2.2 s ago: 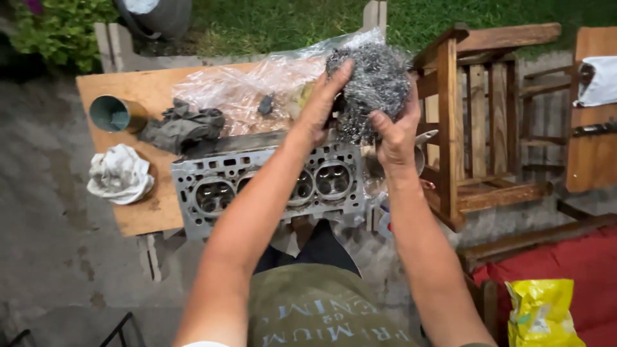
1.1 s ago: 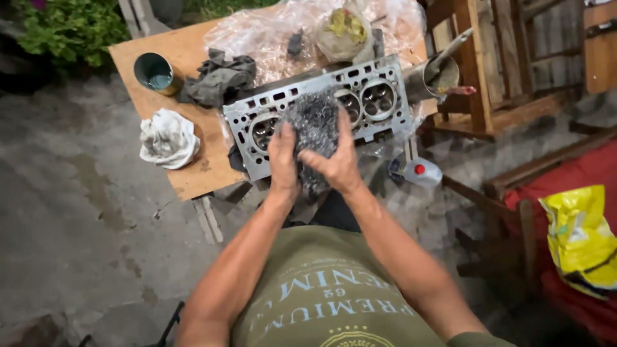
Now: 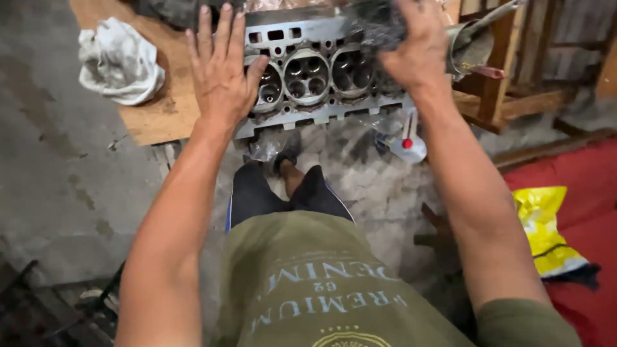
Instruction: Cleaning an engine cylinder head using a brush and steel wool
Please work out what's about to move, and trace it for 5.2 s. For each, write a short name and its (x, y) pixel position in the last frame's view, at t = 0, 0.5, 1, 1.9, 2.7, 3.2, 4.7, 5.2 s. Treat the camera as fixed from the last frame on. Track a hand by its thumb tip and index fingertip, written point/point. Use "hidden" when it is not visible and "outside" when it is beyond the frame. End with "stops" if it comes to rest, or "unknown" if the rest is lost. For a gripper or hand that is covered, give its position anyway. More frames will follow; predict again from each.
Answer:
grey steel wool wad: (378, 25) (360, 38) (370, 35) (369, 39) (412, 42) (374, 38) (281, 63) (273, 86)
left hand: (268, 55)/(239, 12) (268, 56)/(246, 14) (265, 52)/(246, 12) (261, 50)/(248, 12) (257, 50)/(240, 10) (259, 50)/(243, 14) (287, 64)/(271, 14) (269, 113)/(257, 6)
right hand: (387, 43)/(391, 1) (360, 50)/outside (359, 43)/(399, 11) (378, 61)/(394, 14) (429, 50)/(430, 23) (379, 44)/(388, 17) (305, 75)/outside (278, 99)/(308, 34)

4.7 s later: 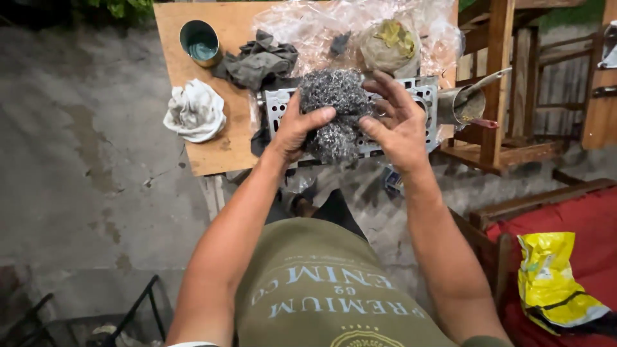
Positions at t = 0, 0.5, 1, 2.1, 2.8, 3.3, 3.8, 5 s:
grey steel wool wad: (335, 111) (333, 125) (354, 126) (455, 126) (433, 127) (441, 128) (431, 101) (423, 97)
left hand: (339, 112)/(324, 79) (330, 143)/(324, 74) (366, 154)/(321, 65) (403, 156)/(399, 114) (377, 138)/(370, 95) (383, 136)/(368, 95) (378, 137)/(372, 93) (378, 138)/(372, 95)
right hand: (356, 119)/(378, 68) (338, 134)/(363, 92) (368, 131)/(391, 106) (442, 128)/(462, 111) (430, 120)/(436, 107) (433, 135)/(436, 123) (430, 99)/(432, 87) (419, 87)/(418, 96)

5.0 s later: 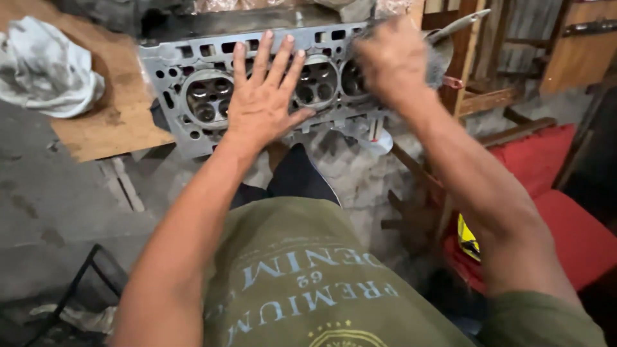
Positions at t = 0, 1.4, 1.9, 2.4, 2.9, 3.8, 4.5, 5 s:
grey steel wool wad: (371, 53) (327, 120) (339, 124) (339, 120) (338, 127) (341, 131) (351, 120) (354, 112)
left hand: (315, 111)/(303, 50) (242, 148)/(218, 71) (237, 142)/(223, 81) (237, 146)/(231, 90) (239, 149)/(236, 88) (241, 148)/(238, 90) (238, 147)/(234, 87) (236, 145)/(233, 81)
right hand: (366, 38)/(365, 50) (320, 117)/(325, 109) (336, 116)/(340, 109) (331, 107)/(334, 95) (328, 108)/(332, 100) (332, 122)/(339, 112) (348, 101)/(355, 94) (345, 89)/(354, 84)

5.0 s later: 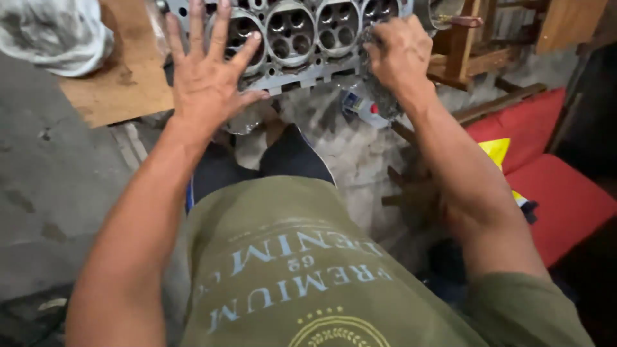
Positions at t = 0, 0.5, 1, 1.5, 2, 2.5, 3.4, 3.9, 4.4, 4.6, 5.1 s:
grey steel wool wad: (376, 67) (361, 67) (379, 46) (384, 59) (372, 67) (348, 83) (291, 49) (356, 128) (295, 85) (285, 78) (284, 80)
left hand: (266, 99)/(261, 31) (267, 101)/(265, 37) (269, 104)/(265, 41) (268, 103)/(264, 41) (274, 107)/(267, 42) (276, 103)/(266, 38) (249, 108)/(221, 53) (253, 108)/(235, 64) (251, 109)/(207, 44) (253, 107)/(208, 42) (257, 104)/(208, 39)
right hand: (367, 43)/(376, 37) (352, 45)/(358, 36) (370, 21)/(382, 11) (371, 12)/outside (360, 66)/(365, 64) (326, 33)/(329, 31) (274, 44)/(280, 25) (333, 85)/(337, 61) (253, 59)/(258, 48) (245, 52)/(255, 42) (252, 48)/(258, 46)

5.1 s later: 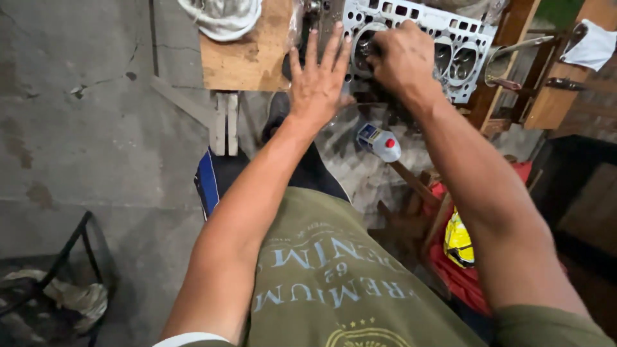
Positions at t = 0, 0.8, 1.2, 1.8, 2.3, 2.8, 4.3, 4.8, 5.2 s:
grey steel wool wad: (390, 87) (395, 87) (394, 85) (394, 81) (388, 83) (405, 85) (425, 98) stops
left hand: (354, 102)/(350, 37) (351, 104)/(350, 39) (352, 105)/(349, 40) (352, 104)/(350, 40) (349, 105)/(349, 41) (354, 105)/(351, 41) (357, 87)/(371, 69) stops
right hand: (373, 55)/(379, 54) (370, 65)/(382, 61) (374, 63)/(383, 66) (358, 54)/(383, 62) (368, 50)/(378, 47) (395, 61)/(406, 58) (404, 69)/(410, 62) stops

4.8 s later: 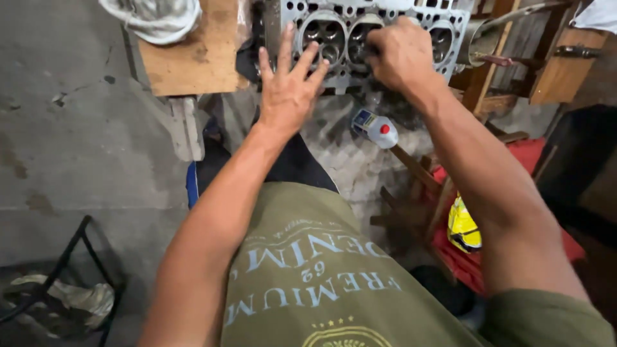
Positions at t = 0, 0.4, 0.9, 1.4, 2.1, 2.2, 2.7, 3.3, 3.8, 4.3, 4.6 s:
grey steel wool wad: (395, 92) (397, 87) (394, 82) (388, 75) (390, 72) (389, 74) (390, 76) (388, 72) (388, 76) (380, 81) (376, 87)
right hand: (368, 55)/(373, 52) (365, 53)/(377, 50) (368, 53)/(374, 54) (360, 56)/(364, 59) (362, 47)/(367, 49) (380, 48)/(378, 57) (365, 44)/(385, 54) (355, 43)/(369, 47) (374, 26)/(375, 26) (358, 35)/(365, 23) (355, 42)/(362, 39)

